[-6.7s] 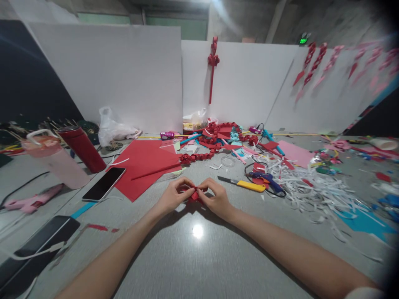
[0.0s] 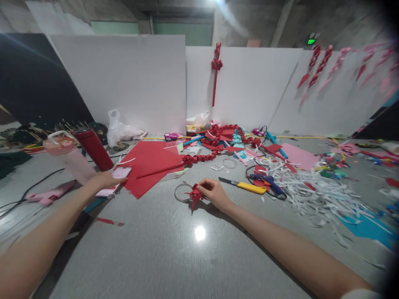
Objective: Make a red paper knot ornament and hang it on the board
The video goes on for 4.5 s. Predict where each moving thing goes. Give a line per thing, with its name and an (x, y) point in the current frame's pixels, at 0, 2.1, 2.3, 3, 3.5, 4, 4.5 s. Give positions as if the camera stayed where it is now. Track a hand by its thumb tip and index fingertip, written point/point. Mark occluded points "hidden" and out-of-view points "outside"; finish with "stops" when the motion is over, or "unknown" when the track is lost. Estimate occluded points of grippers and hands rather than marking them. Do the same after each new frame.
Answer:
left hand: (130, 178)/(116, 180) (143, 169)/(130, 172) (183, 174)/(183, 176) (201, 183)/(201, 183) (201, 183)/(200, 185) stops

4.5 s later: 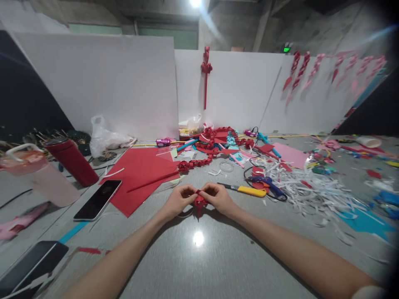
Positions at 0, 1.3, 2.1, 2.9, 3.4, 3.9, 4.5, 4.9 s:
red paper knot ornament with cord loop: (199, 203) (198, 196) (199, 196) stops
left hand: (201, 195)/(198, 196) (203, 196)/(201, 191) stops
right hand: (199, 194)/(201, 196) (204, 191)/(202, 193) stops

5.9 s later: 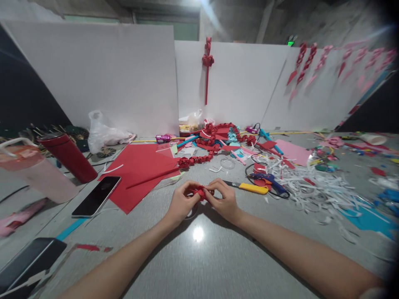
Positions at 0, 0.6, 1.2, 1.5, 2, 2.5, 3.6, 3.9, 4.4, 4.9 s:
right hand: (206, 190)/(204, 191) (205, 192)/(203, 191) (205, 196)/(201, 193) (205, 197)/(200, 196) (207, 190)/(204, 191) (204, 192)/(200, 193) (201, 198)/(199, 188) (201, 198)/(198, 191) (203, 190)/(201, 185) (202, 188)/(200, 184)

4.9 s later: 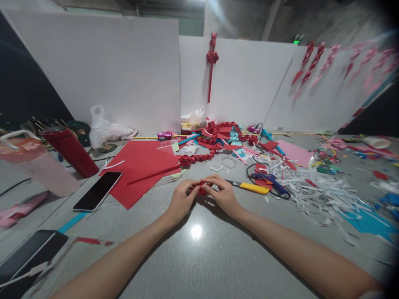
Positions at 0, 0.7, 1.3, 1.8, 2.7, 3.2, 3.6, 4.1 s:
red paper knot ornament with cord loop: (201, 189) (202, 193) (202, 198) (200, 184) (197, 185) (199, 185) (200, 186) (197, 190)
left hand: (200, 186)/(204, 185) (203, 188)/(202, 190) (205, 190)/(202, 192) (206, 192)/(200, 181) (196, 191)/(197, 178) (198, 192)/(199, 178) (195, 181)/(197, 180) (199, 181)/(199, 185)
right hand: (203, 186)/(201, 182) (205, 184)/(204, 188) (203, 188)/(203, 192) (207, 180)/(206, 181) (206, 187)/(204, 184) (208, 185)/(206, 182) (209, 184)/(207, 184) (207, 189)/(203, 187)

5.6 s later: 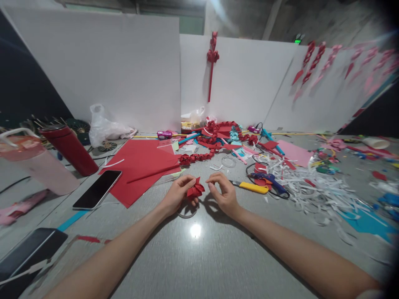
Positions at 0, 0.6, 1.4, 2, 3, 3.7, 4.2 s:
red paper knot ornament with cord loop: (195, 190) (197, 194) (198, 198) stops
left hand: (198, 180)/(198, 184) (200, 184)/(201, 188) (203, 186)/(203, 191) (203, 186)/(203, 188) (203, 188)/(202, 191) (204, 189)/(202, 189) (203, 189)/(200, 188)
right hand: (211, 184)/(207, 184) (205, 187)/(203, 180) stops

